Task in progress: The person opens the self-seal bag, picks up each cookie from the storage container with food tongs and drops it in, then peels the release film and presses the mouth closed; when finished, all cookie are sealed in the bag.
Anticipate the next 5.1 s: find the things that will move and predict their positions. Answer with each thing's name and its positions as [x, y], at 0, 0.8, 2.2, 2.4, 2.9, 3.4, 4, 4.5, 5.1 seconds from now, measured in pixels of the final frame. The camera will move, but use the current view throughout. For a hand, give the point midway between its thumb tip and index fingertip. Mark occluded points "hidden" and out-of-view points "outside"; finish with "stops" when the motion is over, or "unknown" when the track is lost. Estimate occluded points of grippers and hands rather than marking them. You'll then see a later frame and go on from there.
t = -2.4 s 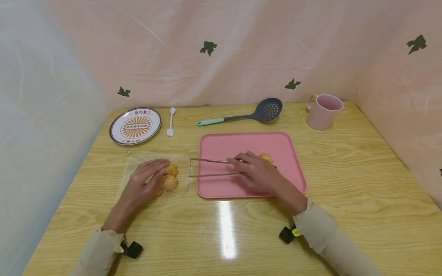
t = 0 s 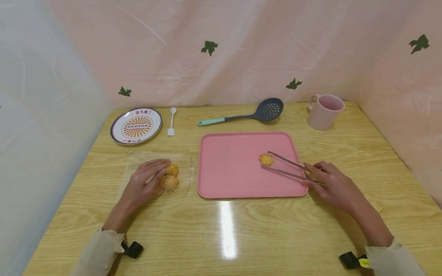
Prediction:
metal food tongs: [304, 173] [304, 174] [298, 171] [292, 171] [278, 169] [261, 169] [243, 169] [230, 171] [218, 170]
golden cookie: [267, 160] [267, 160] [257, 160] [252, 160] [238, 162] [222, 164] [203, 167] [191, 170] [177, 171]
right hand: [305, 175] [305, 176] [298, 174] [293, 174] [279, 172] [263, 170] [243, 170] [231, 172] [217, 171]

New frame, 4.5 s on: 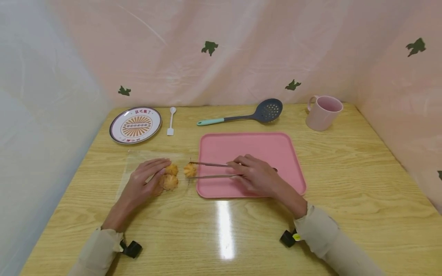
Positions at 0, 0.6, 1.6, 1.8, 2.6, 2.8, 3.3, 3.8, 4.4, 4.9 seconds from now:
metal food tongs: [229, 171] [217, 170] [207, 171] [206, 171] [218, 170] [226, 169] [256, 165] [287, 162] [314, 161] [330, 165]
golden cookie: [190, 170] [176, 171] [170, 173] [168, 174] hidden hidden hidden hidden hidden hidden
right hand: [230, 172] [217, 170] [204, 171] [204, 171] [217, 171] [225, 171] [257, 168] [290, 166] [318, 166] [335, 170]

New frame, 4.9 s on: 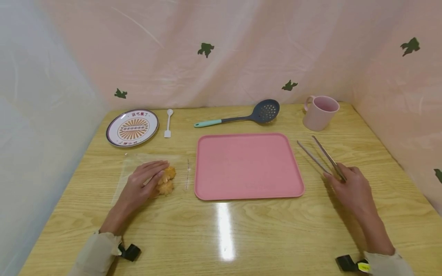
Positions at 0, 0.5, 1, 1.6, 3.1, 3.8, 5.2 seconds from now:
metal food tongs: [327, 165] [334, 167] [333, 169] [334, 170] [339, 178] stops
left hand: [167, 170] [167, 170] [167, 170] [167, 169] [167, 170] [167, 171] [178, 150]
right hand: [332, 169] [335, 171] [335, 171] [336, 171] [198, 190] [176, 191] [175, 194]

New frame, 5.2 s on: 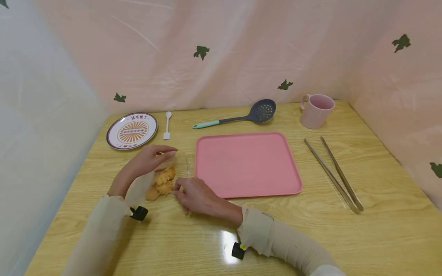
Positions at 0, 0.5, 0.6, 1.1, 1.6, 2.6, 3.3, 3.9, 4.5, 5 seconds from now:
clear self-seal bag with cookies: [162, 179] [163, 180] [163, 179] [163, 179] [162, 180] [166, 170] [185, 153] [209, 155] [221, 156] [220, 156]
thin release film strip: [187, 169] [187, 170] [187, 170] [187, 170] [186, 170] [172, 152] [185, 127] [213, 125] [226, 124] [231, 123]
left hand: [176, 151] [185, 155] [186, 156] [184, 156] [181, 156] [157, 144] [155, 124] [182, 128] [191, 130] [203, 128]
right hand: [174, 194] [173, 194] [174, 194] [174, 194] [175, 193] [184, 180] [216, 145] [245, 141] [259, 126] [258, 123]

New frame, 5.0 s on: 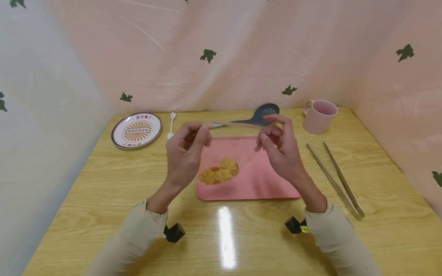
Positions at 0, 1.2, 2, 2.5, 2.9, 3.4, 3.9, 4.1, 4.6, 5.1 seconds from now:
clear self-seal bag with cookies: [224, 157] [228, 168] [227, 169] [227, 169] [226, 168] [225, 163] [224, 161] [223, 161] stops
thin release film strip: [236, 125] [227, 129] [227, 134] [230, 133] [233, 128] [247, 127] [261, 127] [265, 127] [279, 129] [286, 131]
left hand: [209, 129] [226, 138] [228, 139] [228, 140] [226, 139] [218, 136] [215, 136] [213, 135] [208, 134] [206, 133]
right hand: [263, 127] [226, 132] [230, 132] [234, 128] [238, 125] [258, 117] [278, 117] [286, 118] [304, 118] [318, 123]

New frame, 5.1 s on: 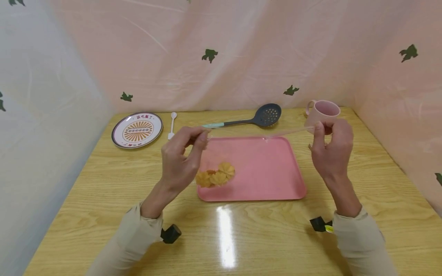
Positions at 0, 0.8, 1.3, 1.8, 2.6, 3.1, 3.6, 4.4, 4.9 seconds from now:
clear self-seal bag with cookies: [224, 160] [224, 159] [213, 161] [217, 164] [218, 165] [218, 164] [221, 165] [228, 165] [234, 163]
thin release film strip: [289, 132] [319, 136] [331, 160] [309, 169] [308, 176] [308, 179] [309, 179] [311, 178] hidden
left hand: [208, 134] [208, 133] [203, 134] [208, 137] [208, 138] [209, 139] [215, 140] [207, 140] [201, 134]
right hand: [321, 124] [336, 130] [336, 139] [313, 151] [311, 155] [312, 157] [284, 155] [265, 153] [273, 142]

